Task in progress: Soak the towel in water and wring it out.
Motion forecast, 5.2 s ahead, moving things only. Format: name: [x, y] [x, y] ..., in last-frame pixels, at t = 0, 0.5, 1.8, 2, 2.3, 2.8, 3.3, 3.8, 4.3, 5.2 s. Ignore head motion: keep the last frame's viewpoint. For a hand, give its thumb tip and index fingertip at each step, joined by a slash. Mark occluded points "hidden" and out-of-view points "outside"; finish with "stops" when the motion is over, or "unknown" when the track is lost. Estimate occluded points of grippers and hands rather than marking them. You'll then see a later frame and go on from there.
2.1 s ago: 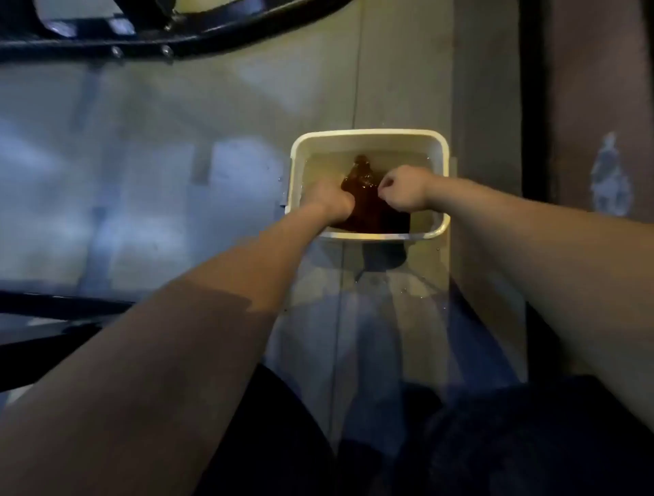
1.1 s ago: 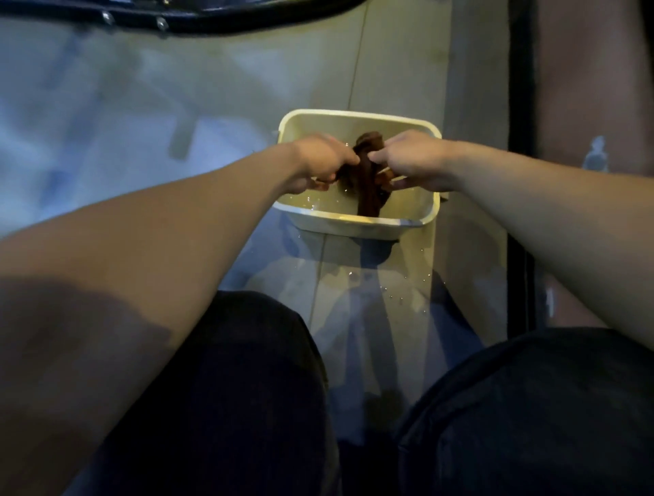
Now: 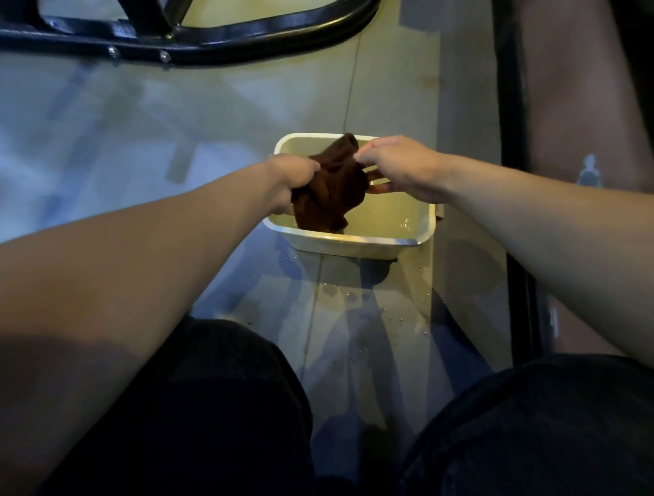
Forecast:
brown towel: [331, 186] [344, 197] [331, 165] [333, 165] [342, 200] [355, 206] [352, 179] [352, 203] [353, 181] [344, 182]
left hand: [319, 172]/[330, 179] [363, 183]/[366, 176] [295, 130]/[298, 142] [291, 141]/[295, 155] [305, 181]/[306, 178] [309, 213]/[319, 215] [326, 149]/[319, 163] [320, 207]/[319, 205] [326, 131]/[327, 141] [313, 148]/[328, 148]
right hand: [356, 159]/[348, 166] [343, 152]/[336, 157] [369, 142]/[369, 162] [368, 121]/[374, 143] [377, 197]/[378, 189] [385, 210]/[385, 207] [379, 153]/[378, 147] [384, 210]/[385, 214] [373, 153]/[367, 158] [371, 168]/[365, 168]

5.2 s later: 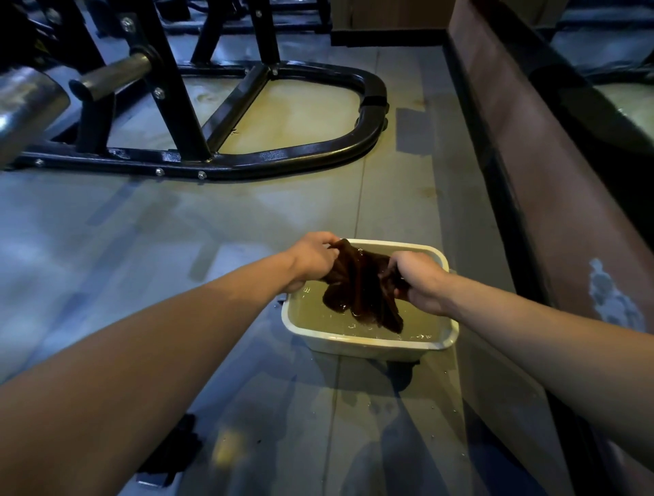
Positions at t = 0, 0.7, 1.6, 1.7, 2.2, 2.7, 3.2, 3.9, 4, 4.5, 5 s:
brown towel: [363, 283] [347, 286] [363, 277] [362, 277] [349, 277] [360, 286] [363, 265] [360, 250] [362, 249] [360, 271] [368, 275]
left hand: [334, 252]/[346, 252] [344, 261]/[357, 263] [350, 272]/[348, 272] [346, 253]/[344, 262] [346, 242]/[355, 248] [368, 253]/[367, 255] [347, 240]/[354, 243] [356, 236]/[357, 237] [354, 236]/[358, 231] [351, 288]/[354, 258] [346, 286]/[358, 270]
right hand: [388, 270]/[383, 270] [381, 257]/[365, 257] [370, 244]/[370, 244] [372, 240]/[376, 239] [350, 290]/[354, 257] [355, 256]/[361, 254] [357, 295]/[372, 228] [335, 286]/[369, 223] [355, 278]/[379, 223] [366, 298]/[363, 265] [369, 293]/[357, 262]

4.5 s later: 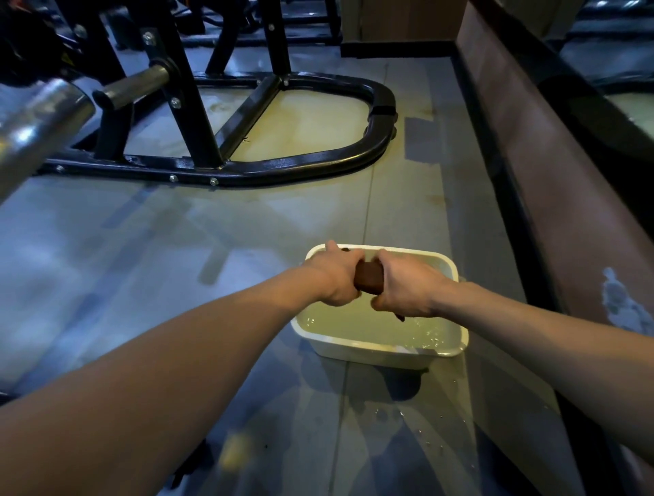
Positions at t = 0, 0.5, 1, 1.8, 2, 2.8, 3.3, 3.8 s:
brown towel: [369, 276] [377, 280] [377, 276] [358, 282] [369, 286] [365, 276] [375, 276] [385, 289]
left hand: [359, 293]/[363, 263] [354, 291]/[366, 276] [384, 295]/[373, 284] [371, 276]/[372, 290] [388, 290]/[379, 294] [380, 268]/[376, 273] [387, 297]/[376, 292] [378, 292]/[395, 268]
right hand: [374, 303]/[371, 270] [378, 298]/[366, 267] [385, 294]/[379, 265] [372, 300]/[368, 244] [384, 287]/[377, 270] [374, 299]/[376, 235] [378, 283]/[386, 275] [379, 312]/[384, 307]

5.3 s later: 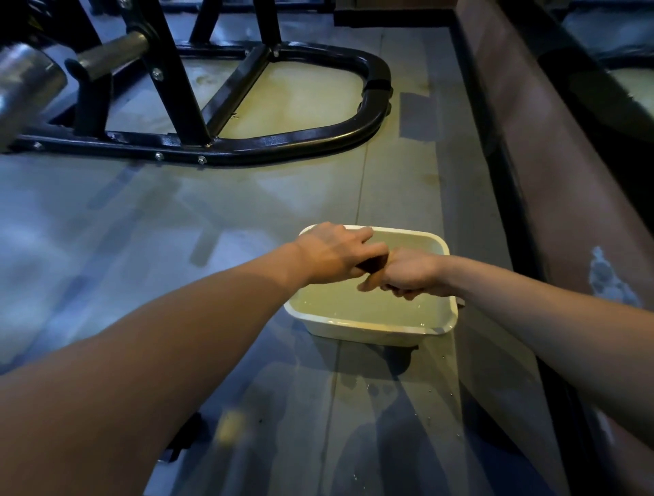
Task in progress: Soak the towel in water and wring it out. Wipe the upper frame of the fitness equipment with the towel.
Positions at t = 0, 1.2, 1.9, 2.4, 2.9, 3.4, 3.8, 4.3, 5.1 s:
brown towel: [374, 263] [375, 252] [366, 248] [393, 228] [402, 251] [552, 323] hidden hidden hidden
left hand: [370, 268]/[386, 243] [376, 252]/[380, 236] [350, 246]/[352, 231] [377, 255]/[395, 210] [377, 277]/[362, 275] unknown
right hand: [363, 287]/[362, 281] [363, 276]/[368, 275] [355, 272]/[364, 260] [383, 196]/[375, 215] [437, 231]/[419, 222] outside unknown

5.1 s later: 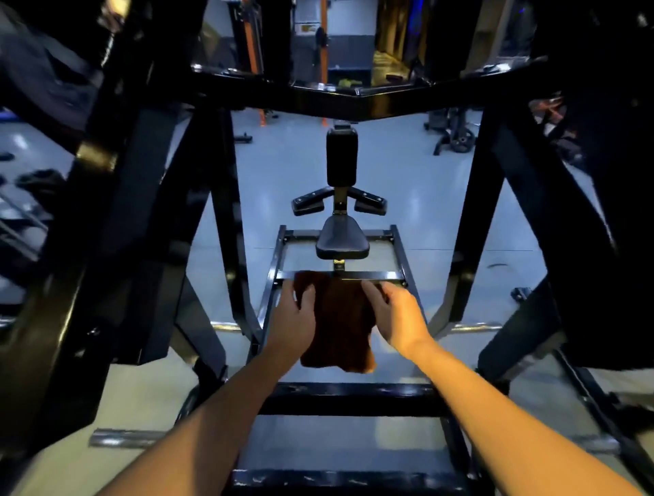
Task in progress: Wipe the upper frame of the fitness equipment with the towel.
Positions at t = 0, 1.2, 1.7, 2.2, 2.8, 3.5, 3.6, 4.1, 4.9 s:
brown towel: [337, 320] [338, 295] [416, 296] [415, 305] [392, 292] [327, 320] [333, 328] [245, 324] [174, 327]
left hand: [309, 284]/[309, 284] [323, 306]/[323, 300] [375, 274]/[379, 270] [367, 285]/[383, 271] [371, 275]/[358, 277] [347, 303]/[335, 299] [338, 314]/[330, 304] [206, 304]/[216, 319] [156, 249]/[152, 310]
right hand: [363, 283]/[368, 308] [357, 257]/[348, 259] [453, 259]/[439, 263] [437, 300]/[443, 273] [416, 289]/[414, 292] [378, 305]/[352, 332] [368, 309]/[325, 329] [254, 290]/[234, 307] [172, 263]/[153, 301]

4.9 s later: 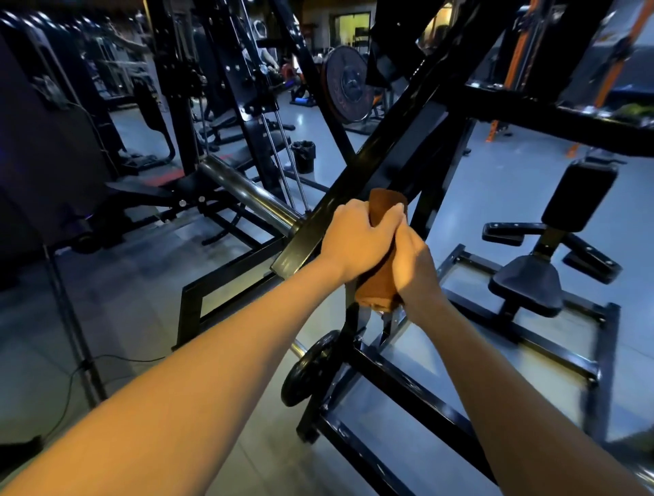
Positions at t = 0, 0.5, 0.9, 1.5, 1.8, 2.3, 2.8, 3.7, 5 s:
brown towel: [383, 256] [373, 203] [362, 179] [350, 185] [330, 187] [335, 190] [343, 176] [350, 152] [323, 185]
left hand: [399, 202]/[380, 237] [298, 150]/[299, 183] [317, 200]/[314, 208] [319, 204]/[306, 219] [308, 200]/[291, 215] [308, 204]/[298, 220] [305, 203]/[295, 221] [301, 204]/[292, 218] [299, 215]/[318, 218]
right hand: [401, 216]/[377, 235] [372, 187]/[383, 164] [355, 190]/[376, 166] [342, 191]/[372, 170] [316, 184]/[351, 180] [323, 183]/[356, 184] [328, 176]/[360, 171] [340, 154]/[366, 139] [317, 187]/[330, 175]

